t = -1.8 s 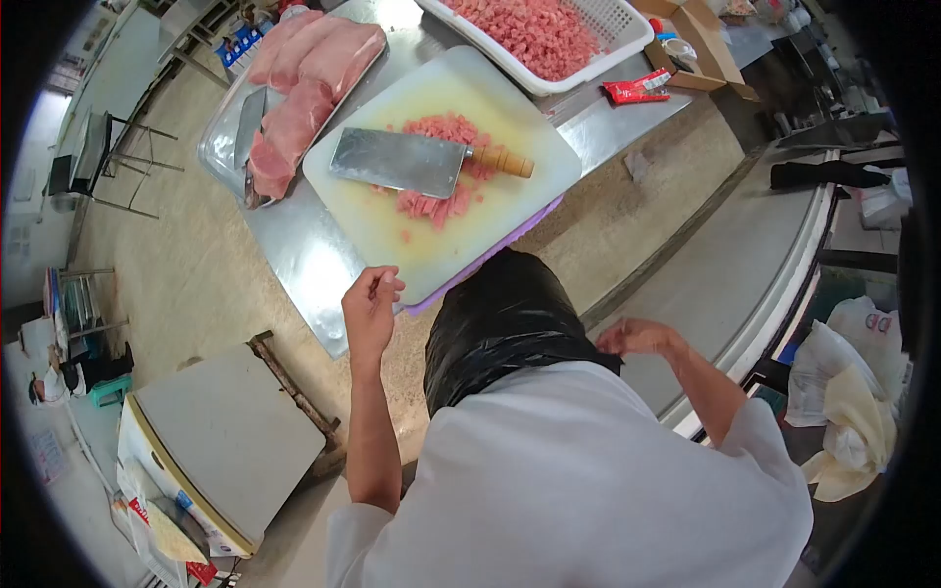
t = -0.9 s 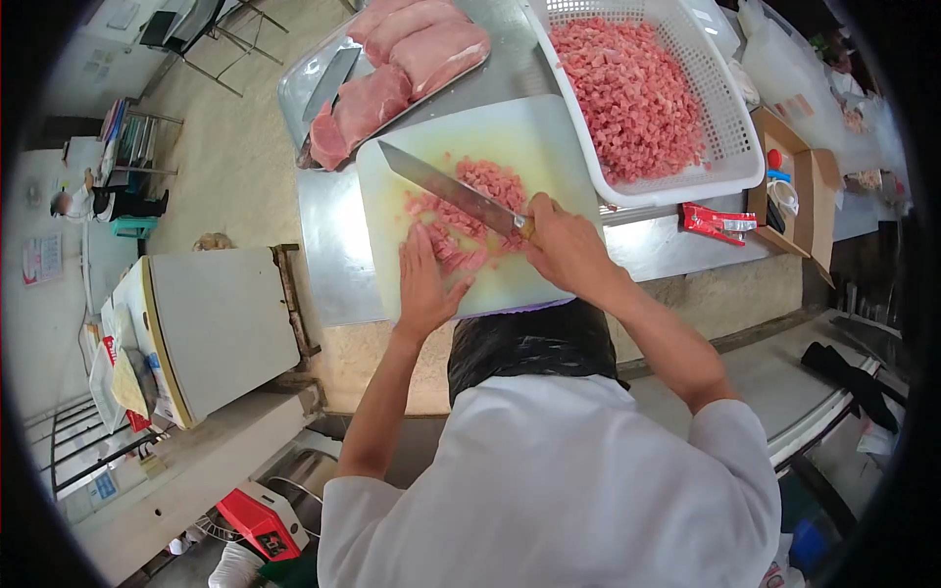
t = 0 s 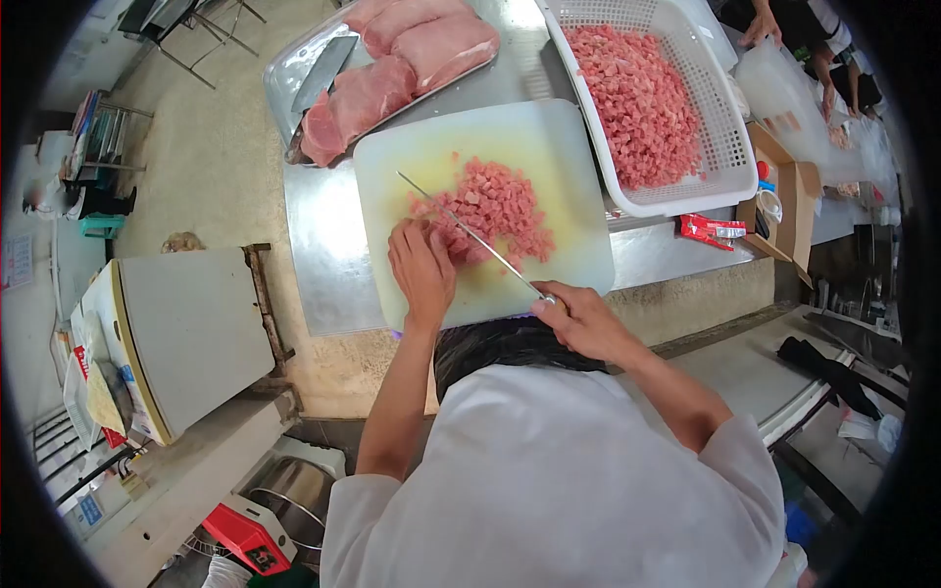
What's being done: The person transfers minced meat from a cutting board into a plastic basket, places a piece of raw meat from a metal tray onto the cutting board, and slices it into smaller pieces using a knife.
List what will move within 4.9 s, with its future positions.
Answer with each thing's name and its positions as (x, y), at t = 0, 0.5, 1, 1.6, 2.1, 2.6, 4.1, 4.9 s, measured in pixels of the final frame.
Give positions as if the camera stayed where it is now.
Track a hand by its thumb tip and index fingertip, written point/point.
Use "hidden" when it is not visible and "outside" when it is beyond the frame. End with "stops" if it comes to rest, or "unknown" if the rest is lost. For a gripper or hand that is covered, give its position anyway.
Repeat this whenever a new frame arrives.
steel cleaver with wooden handle: (470, 234) (450, 208) (447, 213) (418, 196) (417, 209) (399, 205) (420, 255) (447, 231)
left hand: (444, 237)/(415, 214) (455, 241)/(437, 217) (446, 231)/(434, 210) (438, 234)/(433, 219) (427, 241)/(426, 230) (428, 248)/(423, 245) (438, 280)/(431, 268) (408, 232)/(404, 224)
right hand: (533, 306)/(534, 292) (499, 262)/(509, 269) (486, 276)/(492, 279) (454, 260)/(466, 260) (456, 266)/(465, 266) (446, 251)/(464, 270) (474, 297)/(490, 299) (510, 282)/(520, 293)

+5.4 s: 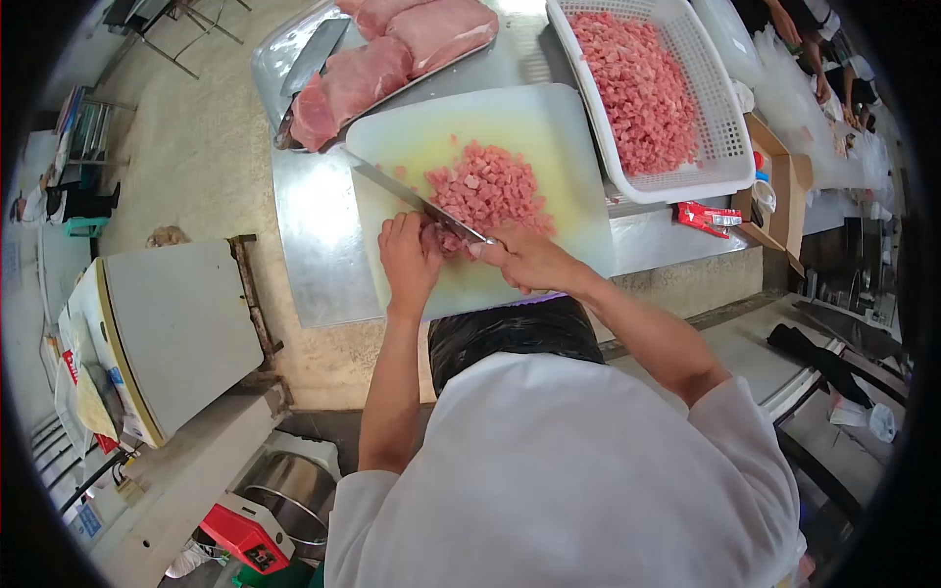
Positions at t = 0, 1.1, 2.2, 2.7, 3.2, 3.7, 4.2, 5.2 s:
steel cleaver with wooden handle: (419, 201) (456, 230) (564, 256) (564, 213) (529, 202) (667, 189) (629, 225) (513, 232)
pile of diced meat: (487, 193) (487, 193) (487, 193) (504, 204) (493, 194) (635, 158) (475, 206) (477, 231)
left hand: (425, 236)/(424, 228) (470, 272)/(465, 263) (414, 167)/(389, 136) (524, 282)/(524, 215) (532, 209)/(516, 175) (676, 186)/(685, 141) (498, 118)/(492, 102) (514, 245)/(486, 206)
right hand: (472, 251)/(482, 258) (523, 285)/(536, 292) (620, 324)/(622, 295) (587, 295)/(584, 269) (530, 290)/(526, 290) (645, 306)/(624, 300) (639, 339)/(640, 301) (535, 312)/(529, 308)

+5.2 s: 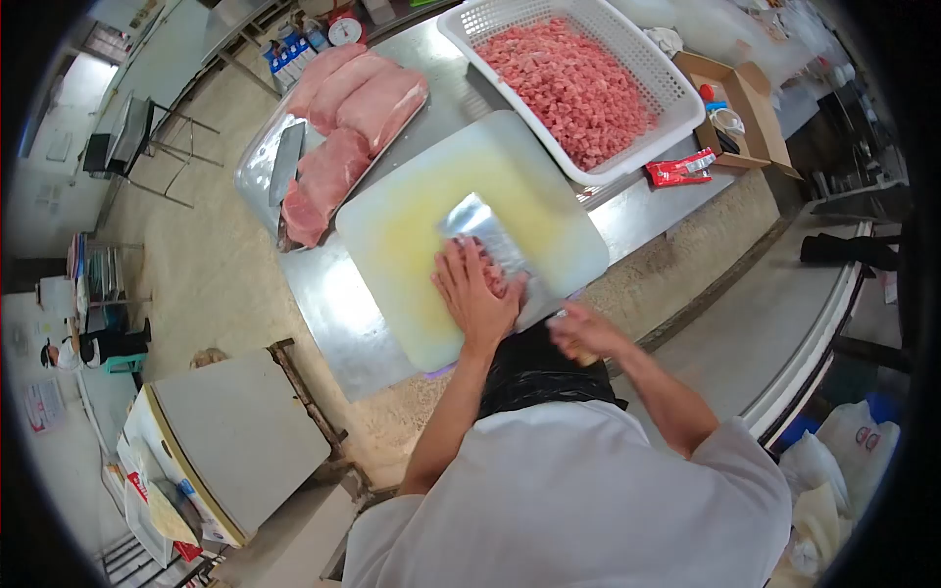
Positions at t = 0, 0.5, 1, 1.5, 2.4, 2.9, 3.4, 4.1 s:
steel cleaver with wooden handle: (503, 259) (587, 155) (642, 128) (514, 224) (485, 238) (490, 243) (435, 231) (441, 237)
pile of diced meat: (472, 269) (545, 120) (615, 79) hidden hidden hidden hidden hidden
small slab of raw pork: (303, 216) (303, 216) (303, 216) (301, 206) (453, 257) (470, 260) stops
left hand: (506, 270)/(468, 244) (570, 107)/(547, 83) (653, 96)/(636, 50) (309, 213)/(274, 213) (460, 282)/(447, 244) (461, 267)/(460, 254) (459, 264)/(455, 249) (460, 260)/(453, 256)
right hand: (547, 322)/(543, 321) (600, 266)/(589, 250) (667, 217)/(651, 200) (578, 298)/(562, 271) (543, 285)/(542, 286) (564, 294)/(562, 284) (499, 267)/(500, 253) (504, 272)/(508, 263)

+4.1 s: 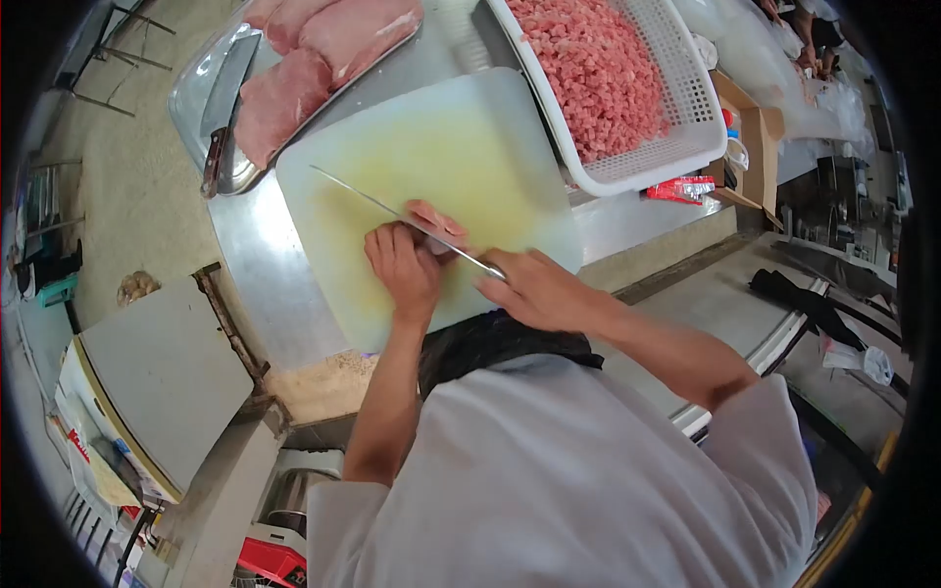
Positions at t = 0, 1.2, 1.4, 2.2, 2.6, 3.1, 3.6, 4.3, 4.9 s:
steel cleaver with wooden handle: (406, 220) (400, 235) (386, 225) (412, 247) (410, 256) (379, 240) (412, 261) (397, 254) (401, 266)
left hand: (421, 241)/(412, 233) (419, 258)/(410, 240) (422, 262)/(415, 244) (432, 271)/(421, 255) (429, 271)/(420, 258) (433, 268)/(422, 261) (424, 275)/(419, 267) (422, 275)/(415, 267) (422, 283)/(419, 274)
right hand: (477, 282)/(481, 264) (479, 295)/(485, 271) (456, 277)/(463, 258) (485, 307)/(498, 289) (506, 319)/(511, 294) (453, 292)/(464, 271) (503, 324)/(512, 305) (472, 306)/(473, 285) (486, 319)/(491, 297)

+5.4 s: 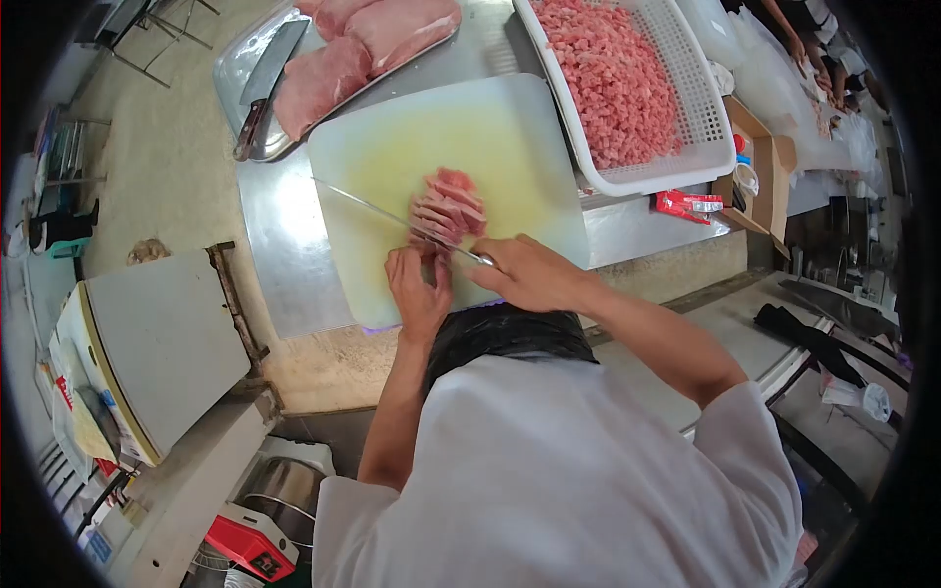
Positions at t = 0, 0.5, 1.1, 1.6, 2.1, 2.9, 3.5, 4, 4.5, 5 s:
steel cleaver with wooden handle: (400, 220) (399, 236) (447, 189) (512, 165) (540, 149) (535, 157) (500, 186) (485, 190) (490, 193) (459, 168)
small slab of raw pork: (445, 215) (445, 215) (445, 212) (452, 197) (455, 206) (440, 203) (468, 203) (477, 216) stops
left hand: (435, 260)/(430, 251) (432, 263)/(428, 258) (428, 240)/(402, 218) (395, 203)/(384, 169) (448, 223)/(470, 185) (423, 196)/(416, 176) (471, 223)/(462, 162) (474, 223)/(463, 195) (470, 219)/(472, 192) (472, 219)/(470, 200)
right hand: (469, 272)/(473, 255) (465, 284)/(474, 273) (518, 271)/(516, 255) (555, 253)/(548, 254) (589, 230)/(566, 252) (567, 228)/(559, 246) (548, 251)/(547, 263) (539, 255)/(541, 253) (539, 262)/(539, 264) (496, 234)/(498, 225)

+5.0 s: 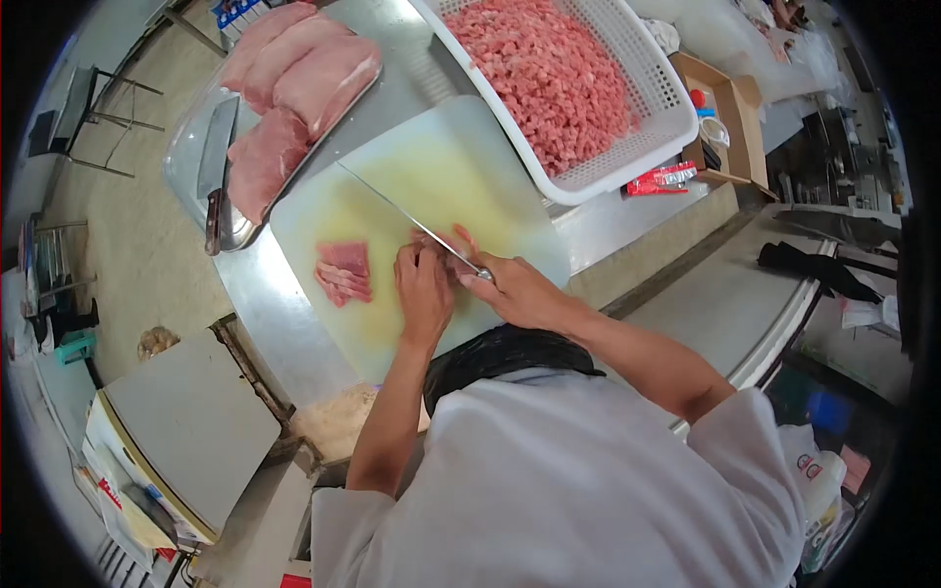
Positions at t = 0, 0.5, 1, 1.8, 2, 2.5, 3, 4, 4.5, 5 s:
steel cleaver with wooden handle: (415, 220) (401, 223) (414, 235) (414, 239) (435, 265) (398, 236) (436, 252) (433, 254) (442, 231) (445, 238)
small slab of raw pork: (445, 251) (447, 248) (446, 249) (444, 245) (445, 248) (442, 242) (452, 246) (467, 224) stops
stack of raw pork slices: (343, 272) (343, 272) (343, 272) (343, 272) (343, 272) (343, 272) (343, 272) (352, 274) (353, 272) (437, 259)
left hand: (442, 261)/(436, 243) (442, 267)/(440, 252) (435, 267)/(434, 260) (436, 274)/(433, 265) (437, 276)/(436, 268) (435, 274)/(434, 269) (436, 276)/(436, 264) (348, 300)/(349, 242) (363, 293)/(350, 271) (430, 258)/(429, 245)
right hand: (466, 279)/(468, 264) (459, 285)/(465, 266) (478, 304)/(485, 289) (472, 302)/(481, 288) (499, 336)/(507, 320) (450, 290)/(459, 271) (487, 322)/(497, 320) (489, 307)/(496, 312) (499, 291)/(500, 286) (510, 306)/(513, 301)

